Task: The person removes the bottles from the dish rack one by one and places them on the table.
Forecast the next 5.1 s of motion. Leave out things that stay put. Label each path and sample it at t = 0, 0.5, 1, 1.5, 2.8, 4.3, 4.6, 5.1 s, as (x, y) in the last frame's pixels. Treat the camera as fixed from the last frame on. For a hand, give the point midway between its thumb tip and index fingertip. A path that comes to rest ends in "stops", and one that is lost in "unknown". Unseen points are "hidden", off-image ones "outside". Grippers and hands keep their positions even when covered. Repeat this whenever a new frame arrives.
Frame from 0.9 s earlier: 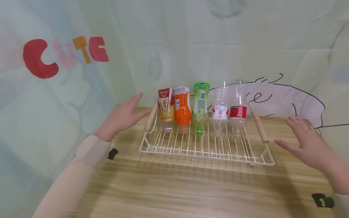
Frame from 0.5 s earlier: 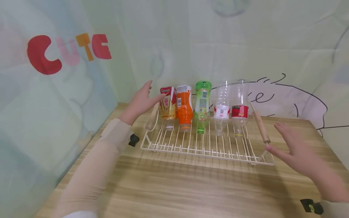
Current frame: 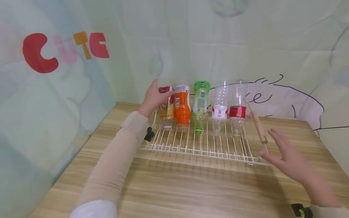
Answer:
red and gold labeled bottle: (167, 106) (167, 106) (168, 107) (167, 107) (166, 102) (183, 97) (190, 100) (202, 114)
left hand: (159, 85) (160, 91) (160, 95) (161, 98) (161, 95) (181, 90) (188, 96) (203, 111)
right hand: (256, 139) (256, 143) (255, 144) (254, 144) (254, 145) (250, 138) (246, 133) (238, 130)

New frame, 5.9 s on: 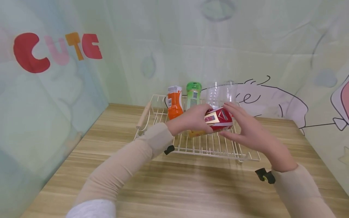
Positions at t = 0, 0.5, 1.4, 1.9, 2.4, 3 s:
red and gold labeled bottle: (207, 123) (210, 126) (211, 131) (212, 132) (215, 131) (236, 123)
left hand: (207, 122) (209, 126) (211, 130) (211, 132) (211, 124) (207, 106)
right hand: (213, 119) (211, 122) (210, 129) (210, 132) (216, 131) (235, 126)

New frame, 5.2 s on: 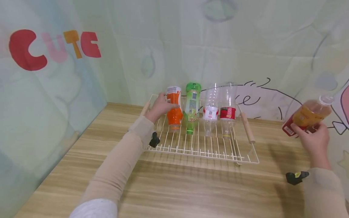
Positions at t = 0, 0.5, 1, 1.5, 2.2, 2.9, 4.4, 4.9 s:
red and gold labeled bottle: (307, 117) (304, 120) (303, 127) (305, 132) (302, 134) (302, 134) (301, 139) (301, 139)
orange labeled bottle: (174, 109) (174, 109) (174, 109) (175, 109) (175, 108) (174, 106) (186, 99) (195, 106)
left hand: (166, 100) (166, 103) (168, 104) (169, 106) (171, 109) (172, 107) (180, 100) (189, 109)
right hand: (295, 122) (292, 126) (293, 131) (294, 137) (292, 139) (295, 137) (303, 103) (269, 102)

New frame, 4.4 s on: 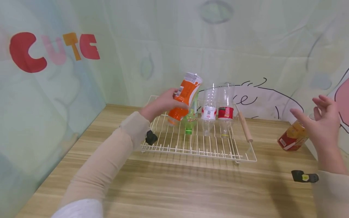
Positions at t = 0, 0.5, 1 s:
orange labeled bottle: (184, 99) (194, 106) (199, 114)
left hand: (179, 101) (187, 109) (193, 116)
right hand: (299, 102) (265, 101) (237, 105)

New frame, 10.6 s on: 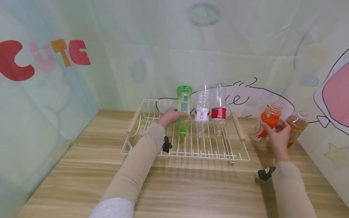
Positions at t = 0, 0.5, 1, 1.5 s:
green plastic bottle: (184, 110) (183, 107) (181, 98) (186, 95)
left hand: (180, 115) (179, 111) (177, 104) (181, 101)
right hand: (266, 121) (271, 115) (275, 108) (268, 101)

